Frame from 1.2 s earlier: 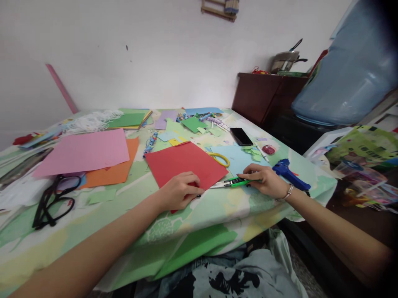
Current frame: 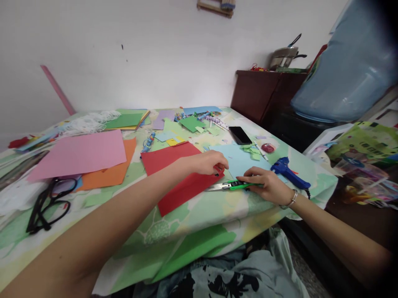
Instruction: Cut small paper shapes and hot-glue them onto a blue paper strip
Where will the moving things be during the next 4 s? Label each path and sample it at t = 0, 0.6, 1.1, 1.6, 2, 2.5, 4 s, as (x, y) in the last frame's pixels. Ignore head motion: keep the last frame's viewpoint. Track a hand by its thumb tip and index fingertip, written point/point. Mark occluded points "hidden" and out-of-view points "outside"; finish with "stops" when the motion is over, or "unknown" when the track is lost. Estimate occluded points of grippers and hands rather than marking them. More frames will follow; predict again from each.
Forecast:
green utility knife: (234, 185) (230, 185) (231, 185) (230, 186) (229, 187) (228, 187) (234, 193)
left hand: (217, 171)/(229, 173) (187, 190)/(203, 178) (186, 189)/(202, 185) stops

